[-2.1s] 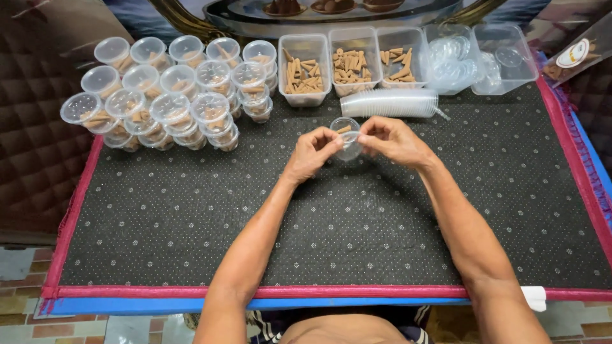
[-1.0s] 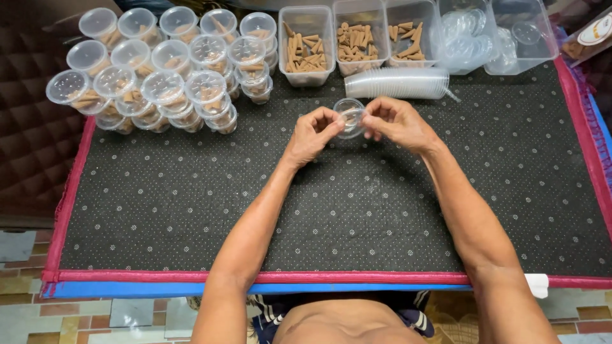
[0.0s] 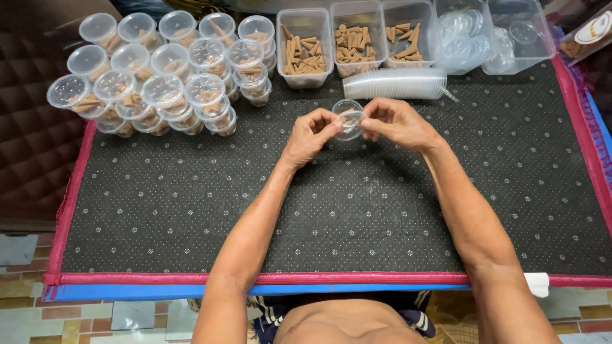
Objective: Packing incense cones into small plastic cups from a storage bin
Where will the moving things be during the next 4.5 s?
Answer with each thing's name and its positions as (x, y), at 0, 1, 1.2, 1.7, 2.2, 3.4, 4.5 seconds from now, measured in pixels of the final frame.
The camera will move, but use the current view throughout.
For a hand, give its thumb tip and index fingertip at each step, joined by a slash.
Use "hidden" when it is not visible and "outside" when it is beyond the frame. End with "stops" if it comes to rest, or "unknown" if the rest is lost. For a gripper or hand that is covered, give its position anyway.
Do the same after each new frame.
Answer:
round clear plastic lid: (348, 125) (348, 128) (348, 130) (347, 125) (346, 130) (356, 116) (354, 112)
left hand: (346, 125)/(344, 122) (348, 124)/(345, 123) (347, 127)/(344, 125) (346, 124)/(344, 121) (346, 127)/(344, 125) (351, 125)/(338, 97) (348, 108)/(352, 94)
right hand: (361, 125)/(359, 121) (360, 122)/(359, 117) (353, 126)/(351, 123) (359, 121)/(357, 118) (352, 127)/(350, 123) (364, 120)/(363, 112) (356, 106)/(360, 94)

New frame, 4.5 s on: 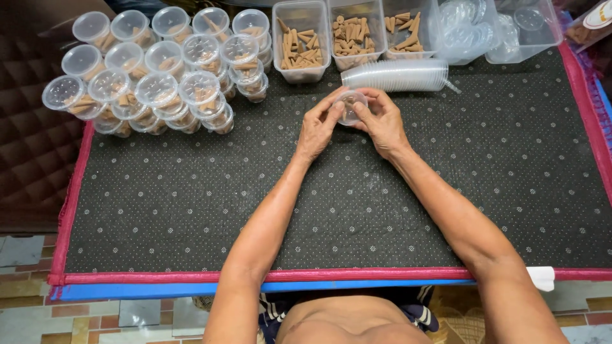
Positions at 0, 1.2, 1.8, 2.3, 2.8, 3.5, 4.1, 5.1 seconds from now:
small clear plastic cup with incense cones: (350, 110) (354, 116) (355, 120) (356, 118) (358, 116) (362, 117) (348, 100) (341, 106)
round clear plastic lid: (350, 107) (355, 115) (356, 120) (357, 117) (358, 116) (364, 117) (349, 95) (341, 103)
left hand: (343, 103)/(347, 89) (350, 113)/(345, 109) (349, 112)/(346, 107) (347, 109)/(348, 104) (349, 111)/(346, 105) (355, 118)/(349, 95) (348, 104)/(336, 80) (346, 100)/(332, 81)
right hand: (351, 101)/(355, 89) (351, 103)/(350, 97) (352, 108)/(353, 100) (352, 106)/(357, 99) (353, 104)/(357, 97) (358, 102)/(366, 95) (358, 101)/(366, 91) (354, 105)/(359, 100)

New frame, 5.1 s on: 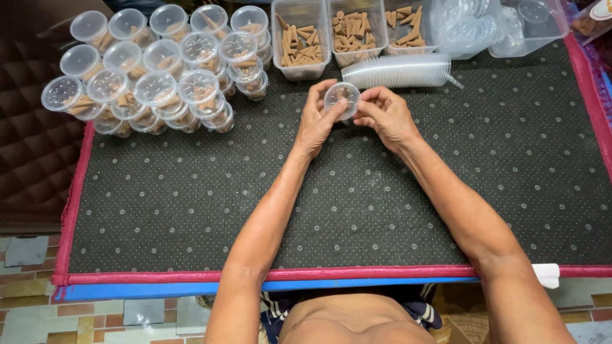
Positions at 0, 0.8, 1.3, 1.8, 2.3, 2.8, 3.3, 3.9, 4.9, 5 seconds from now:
small clear plastic cup with incense cones: (341, 103) (342, 106) (344, 112) (344, 107) (348, 100) (345, 89) (351, 94) (350, 97) stops
round clear plastic lid: (341, 100) (342, 104) (345, 110) (345, 105) (348, 97) (345, 85) (351, 90) (351, 93) (345, 97) (346, 97)
left hand: (346, 98)/(332, 79) (344, 96)/(344, 84) (344, 97)/(347, 95) (337, 88)/(341, 88) (346, 94)/(338, 86) (348, 96)/(335, 71) (344, 93)/(336, 79) (349, 96)/(337, 73) (351, 97)/(345, 77) (351, 96)/(345, 78)
right hand: (355, 102)/(359, 97) (359, 102)/(360, 103) (358, 103)/(358, 105) (349, 106)/(354, 97) (348, 102)/(356, 85) (357, 94)/(357, 79) (356, 95)/(360, 78) (351, 103)/(361, 86) (358, 98)/(361, 96) (358, 97)/(360, 89)

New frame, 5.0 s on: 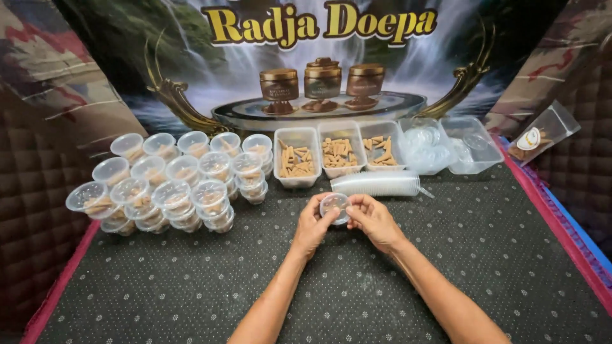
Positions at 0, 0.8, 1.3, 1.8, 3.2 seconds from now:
round clear plastic lid: (335, 208) (332, 214) (332, 217) (330, 220) (336, 211)
left hand: (339, 208)/(333, 192) (341, 209)/(338, 199) (342, 208)/(341, 205) (335, 204)/(334, 207) (334, 228)/(327, 211)
right hand: (345, 208)/(346, 202) (343, 214)/(345, 208) (340, 214)/(342, 216) (340, 211)/(341, 214) (342, 230)/(344, 208)

